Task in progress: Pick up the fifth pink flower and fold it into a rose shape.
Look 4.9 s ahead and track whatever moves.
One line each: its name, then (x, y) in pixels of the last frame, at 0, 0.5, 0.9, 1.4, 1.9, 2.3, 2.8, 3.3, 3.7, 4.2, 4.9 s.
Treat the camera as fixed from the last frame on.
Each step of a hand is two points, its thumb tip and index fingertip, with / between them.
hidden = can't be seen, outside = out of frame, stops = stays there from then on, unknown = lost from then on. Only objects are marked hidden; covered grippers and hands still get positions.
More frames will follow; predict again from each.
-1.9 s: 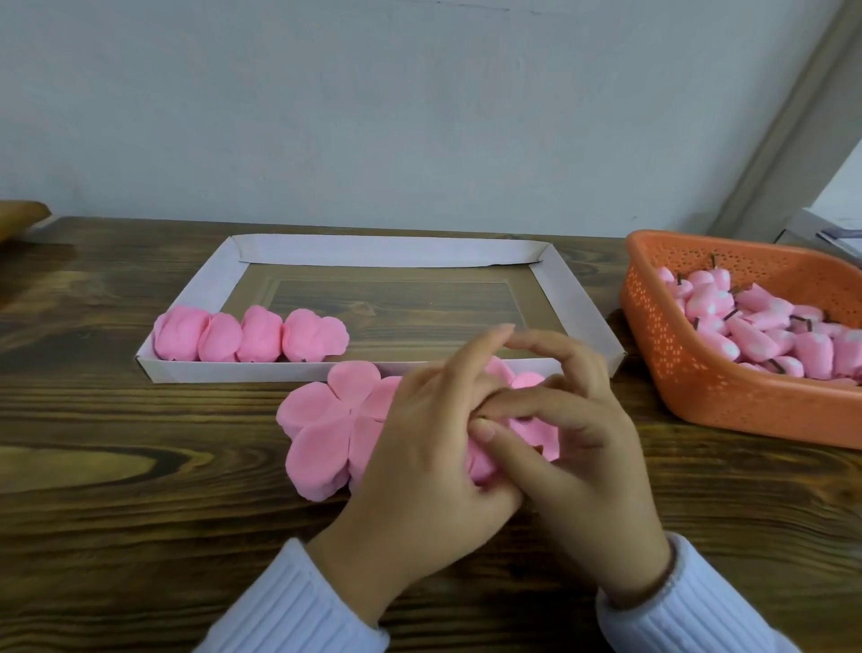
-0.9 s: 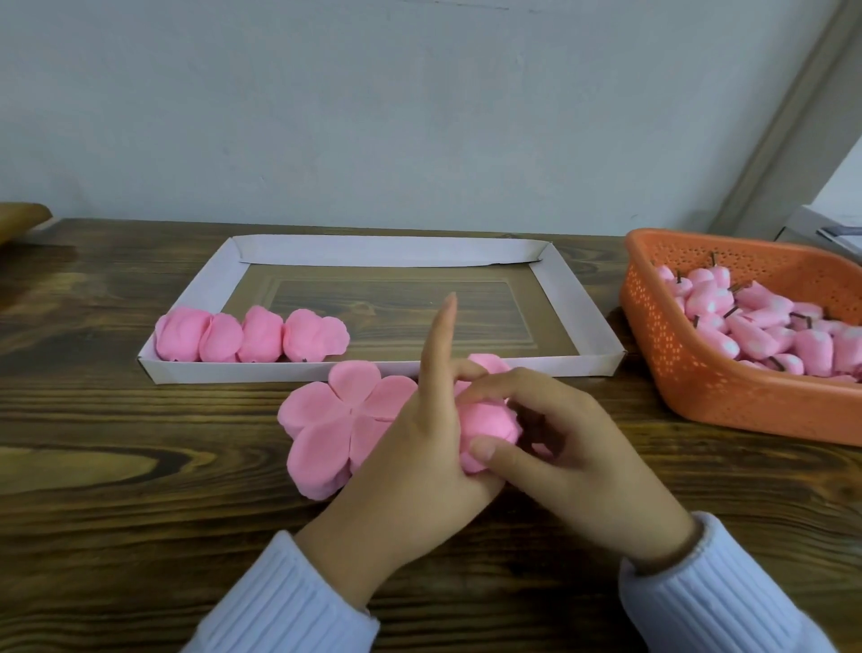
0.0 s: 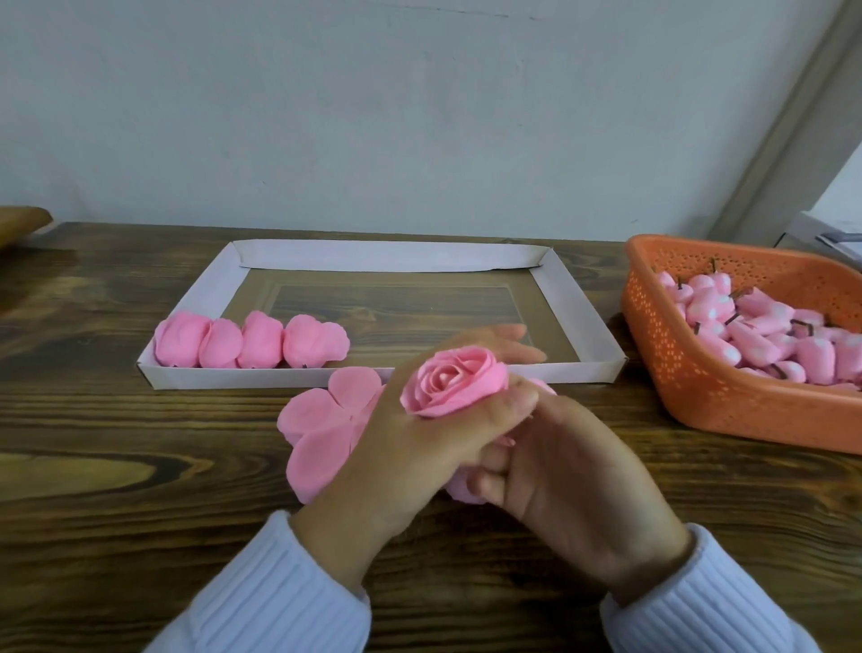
pink foam rose: (455, 382) (471, 402) (470, 405) (444, 398) (458, 402) (466, 402) (470, 403) (475, 402) (467, 401) (472, 420) (467, 424)
left hand: (530, 395)/(539, 353) (547, 426)/(557, 366) (548, 428)/(553, 369) (523, 405)/(505, 394) (519, 427)/(506, 385) (517, 430)/(510, 377) (514, 433)/(509, 375) (524, 430)/(507, 371) (517, 416)/(525, 401) (548, 453)/(527, 413) (550, 454)/(528, 429)
right hand: (505, 382)/(440, 383) (489, 412)/(430, 385) (500, 397)/(436, 402) (518, 406)/(519, 366) (516, 415)/(489, 393) (500, 418)/(478, 386) (503, 422)/(491, 403) (518, 419)/(495, 414) (512, 399)/(516, 382) (497, 411)/(468, 429) (472, 430)/(443, 458)

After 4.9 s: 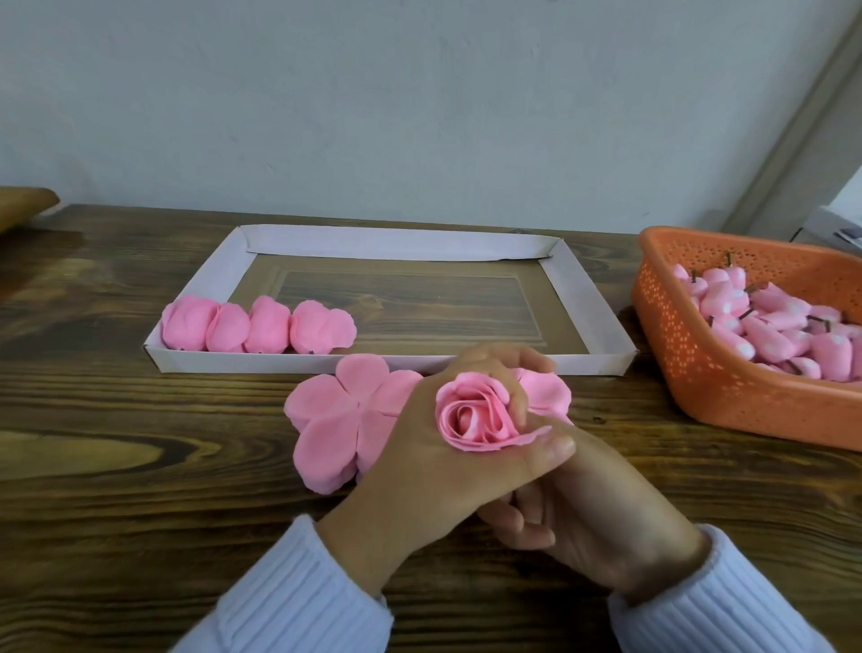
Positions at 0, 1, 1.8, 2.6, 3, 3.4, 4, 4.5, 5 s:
pink foam rose: (478, 412) (481, 407) (487, 396) (483, 395) (484, 399) (490, 400) (480, 395) (467, 398) (473, 402)
left hand: (563, 444)/(542, 418) (567, 421)/(554, 391) (540, 422)/(532, 378) (542, 421)/(536, 362) (550, 423)/(531, 376) (546, 415)/(526, 380) (547, 411)/(520, 377) (544, 404)/(527, 394) (552, 428)/(517, 392)
right hand: (482, 419)/(453, 446) (494, 405)/(439, 386) (525, 403)/(508, 391) (524, 408)/(511, 403) (530, 415)/(509, 400) (534, 412)/(515, 403) (542, 385)/(533, 362) (474, 423)/(498, 468) (509, 416)/(450, 413)

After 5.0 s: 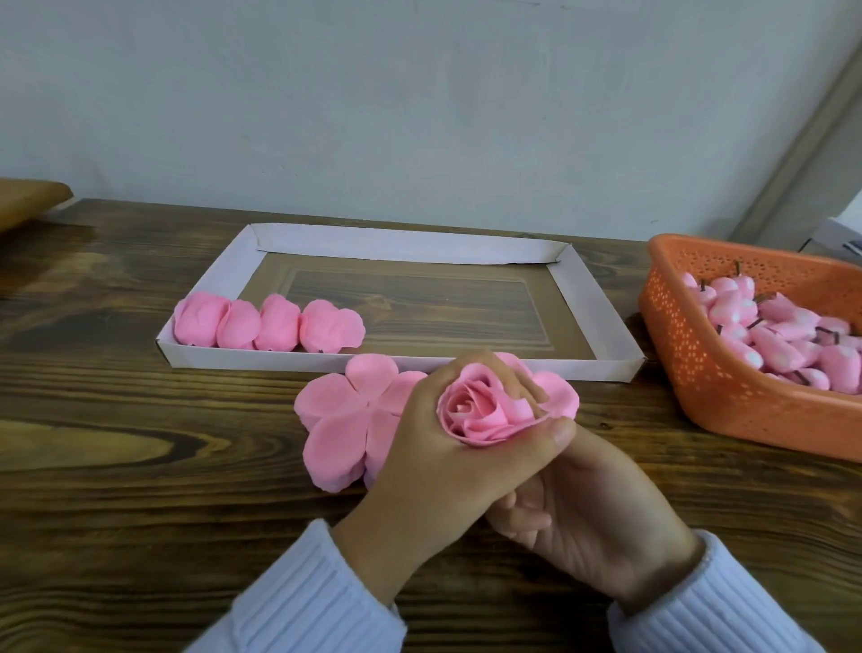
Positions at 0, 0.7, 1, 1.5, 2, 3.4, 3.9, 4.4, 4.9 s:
pink foam rose: (485, 405) (482, 387) (481, 387) (482, 391) (504, 411) (498, 399) (456, 380) (489, 397) (498, 403)
left hand: (564, 433)/(529, 396) (564, 418)/(511, 359) (564, 414)/(515, 355) (573, 432)/(530, 358) (582, 455)/(566, 371) (589, 443)/(562, 386) (540, 387)/(495, 373) (552, 419)/(527, 378) (541, 425)/(531, 373)
right hand: (522, 419)/(461, 415) (521, 411)/(506, 414) (512, 416)/(502, 414) (519, 412)/(508, 418) (537, 425)/(524, 419) (508, 422)/(466, 389) (551, 405)/(553, 381) (536, 401)/(522, 381) (537, 412)/(518, 396)

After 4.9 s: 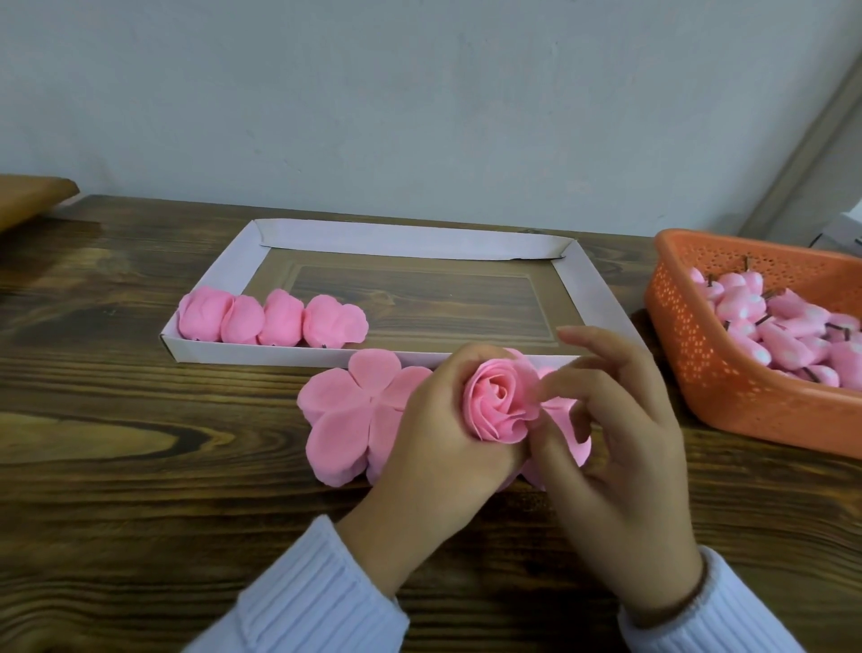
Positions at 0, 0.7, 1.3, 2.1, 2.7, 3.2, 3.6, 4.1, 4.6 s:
pink foam rose: (501, 399) (497, 396) (482, 393) (512, 402) (478, 407) (478, 410) (479, 408) (472, 404) (463, 404)
left hand: (544, 421)/(534, 369) (554, 421)/(531, 375) (550, 390)/(537, 392) (587, 435)/(553, 335) (566, 408)/(575, 402) (555, 406)/(569, 397) (553, 404)/(570, 400) (544, 397)/(570, 384) (536, 380)/(558, 388)
right hand: (540, 408)/(521, 392) (543, 400)/(537, 407) (503, 406)/(491, 436) (512, 407)/(447, 391) (496, 428)/(449, 390) (496, 420)/(447, 390) (503, 423)/(450, 375) (503, 408)/(446, 382) (507, 408)/(446, 380)

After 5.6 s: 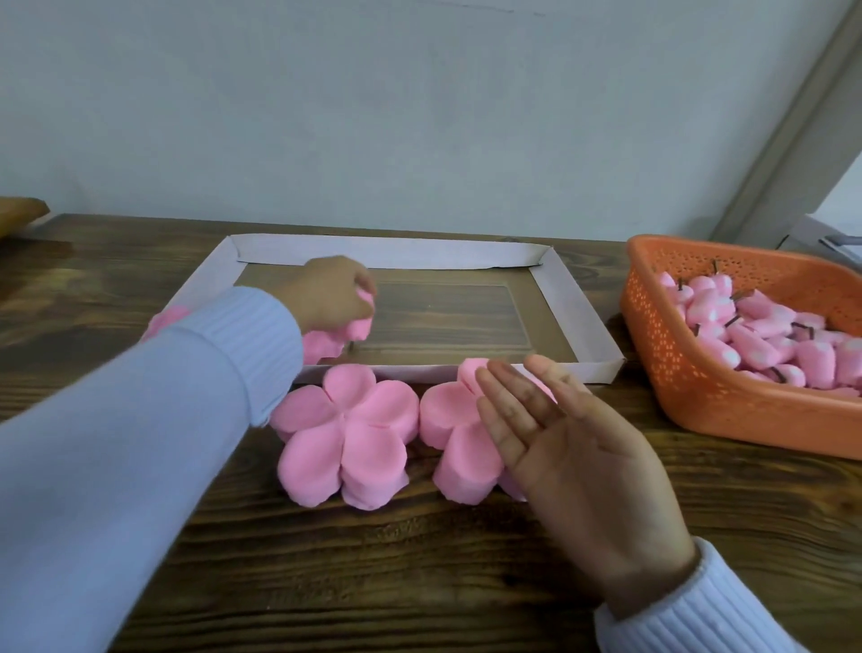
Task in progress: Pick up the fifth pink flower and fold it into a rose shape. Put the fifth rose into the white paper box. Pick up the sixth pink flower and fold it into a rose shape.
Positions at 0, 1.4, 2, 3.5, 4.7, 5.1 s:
pink foam rose: (356, 318) (343, 337) stops
left hand: (365, 304)/(380, 299) (411, 360)/(430, 354) (432, 391)/(446, 382) (437, 405)/(444, 401) (430, 425)/(474, 396) (433, 412)/(467, 381)
right hand: (539, 383)/(508, 350) (591, 372)/(586, 347) (716, 332)/(736, 353) (538, 371)/(533, 362) (543, 373)/(533, 369) (544, 374)/(535, 370)

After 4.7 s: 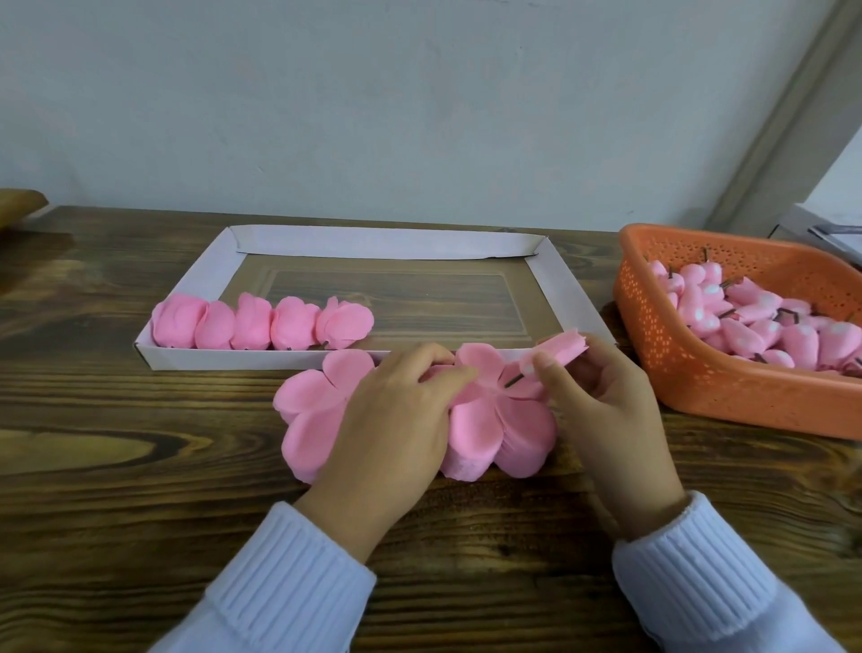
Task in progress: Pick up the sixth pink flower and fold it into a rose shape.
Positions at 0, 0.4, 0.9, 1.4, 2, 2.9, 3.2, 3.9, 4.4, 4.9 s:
pink flower bud with stem: (554, 353) (554, 353) (554, 353) (556, 354) (548, 354) (554, 350) (539, 359) (547, 354) (544, 361) (526, 371)
pink five-petal sheet: (493, 392) (493, 392) (493, 392) (493, 392) (491, 390) (475, 379) (470, 384) (466, 379) (462, 377) (464, 370)
left hand: (429, 406)/(471, 378) (432, 394)/(465, 364) (431, 396)/(467, 372) (432, 399)/(471, 369) (449, 376)/(450, 381) (424, 345)/(439, 352) (427, 347)/(442, 360) (476, 371)/(444, 340) (450, 367)/(450, 353) (453, 361)/(449, 354)
right hand: (538, 355)/(529, 352) (539, 356)/(530, 352) (540, 354)/(528, 351) (541, 355)/(530, 355) (529, 359)/(523, 351) (539, 359)/(538, 337) (521, 368)/(525, 345) (530, 363)/(541, 343) (524, 364)/(545, 341) (500, 379)/(523, 359)

